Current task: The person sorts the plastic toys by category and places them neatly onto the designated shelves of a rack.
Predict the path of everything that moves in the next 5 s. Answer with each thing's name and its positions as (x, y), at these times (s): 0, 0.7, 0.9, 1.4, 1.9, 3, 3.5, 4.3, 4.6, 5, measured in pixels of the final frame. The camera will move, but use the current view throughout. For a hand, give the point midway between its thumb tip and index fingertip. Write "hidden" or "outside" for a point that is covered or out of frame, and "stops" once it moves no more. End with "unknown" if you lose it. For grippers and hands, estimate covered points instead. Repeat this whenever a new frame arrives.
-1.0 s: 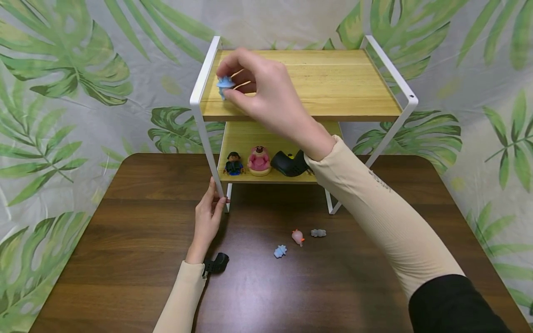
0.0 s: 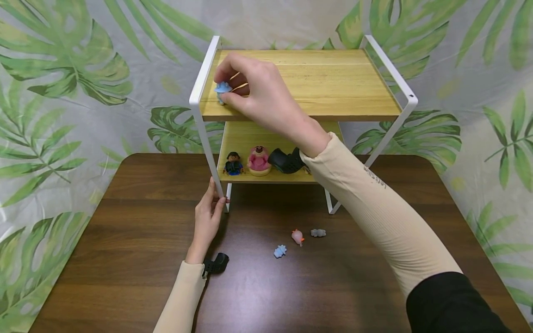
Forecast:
right hand: (223, 92) (230, 88) (237, 87) (256, 87) (272, 101) (295, 146) (296, 170) (298, 196) (300, 207) (299, 219)

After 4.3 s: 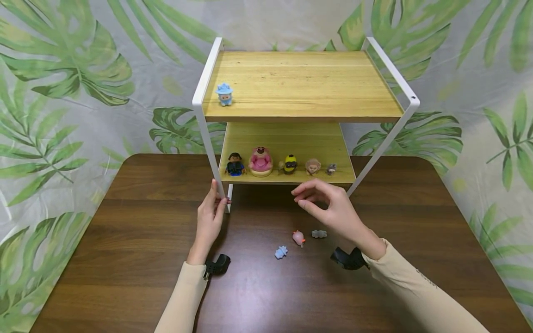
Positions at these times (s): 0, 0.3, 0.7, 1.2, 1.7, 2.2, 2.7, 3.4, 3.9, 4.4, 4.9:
pink bird toy: (299, 238) (299, 238) (299, 238) (299, 238) (298, 237) (299, 237) (297, 235) (297, 227) (298, 221) (300, 217) (300, 212)
right hand: (300, 197) (301, 208) (301, 220) (300, 230) (300, 234) (298, 235) (297, 235) (297, 227) (297, 221) (296, 218) (298, 213)

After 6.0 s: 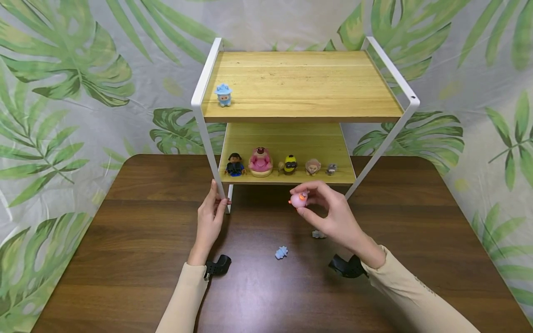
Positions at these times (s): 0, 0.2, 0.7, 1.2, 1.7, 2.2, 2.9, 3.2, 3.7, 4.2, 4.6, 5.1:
pink bird toy: (298, 200) (297, 197) (296, 189) (296, 180) (295, 168) (293, 154) (289, 136) (285, 127) (275, 113) (262, 101) (255, 92) (254, 89)
right hand: (299, 200) (298, 198) (296, 191) (296, 181) (295, 168) (293, 155) (289, 137) (285, 128) (274, 112) (260, 99) (252, 88) (250, 87)

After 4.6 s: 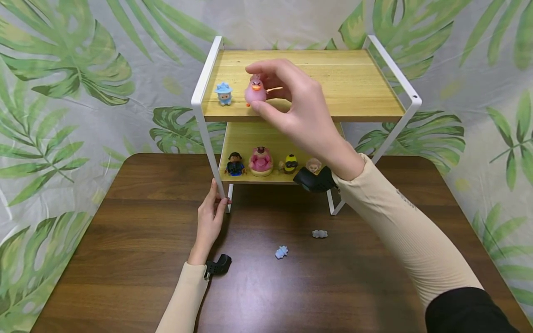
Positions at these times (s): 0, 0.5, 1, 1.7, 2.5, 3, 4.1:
right hand: (253, 88) (251, 86) (251, 87) (251, 87) (265, 84) (292, 97) (323, 146)

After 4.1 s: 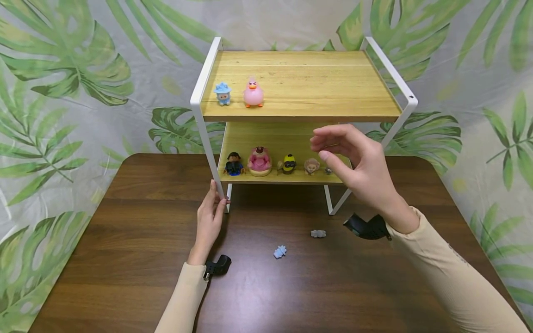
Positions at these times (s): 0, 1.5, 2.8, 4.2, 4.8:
right hand: (320, 146) (319, 195) (320, 223) (315, 231) (313, 228)

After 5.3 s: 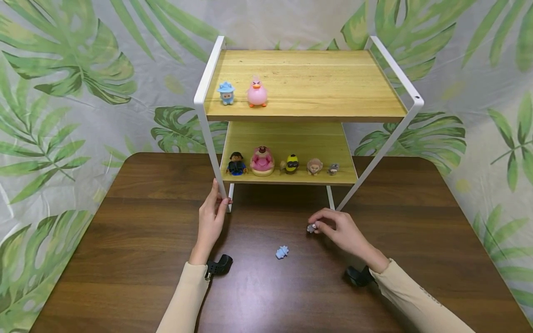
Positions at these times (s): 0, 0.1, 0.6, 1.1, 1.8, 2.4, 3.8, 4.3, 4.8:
small grey animal figurine: (312, 228) (312, 226) (313, 219) (317, 213) (318, 203) (319, 192) (315, 156) (313, 140) (312, 124)
right hand: (315, 223) (315, 221) (314, 216) (316, 211) (318, 201) (318, 192) (314, 155) (314, 139) (313, 122)

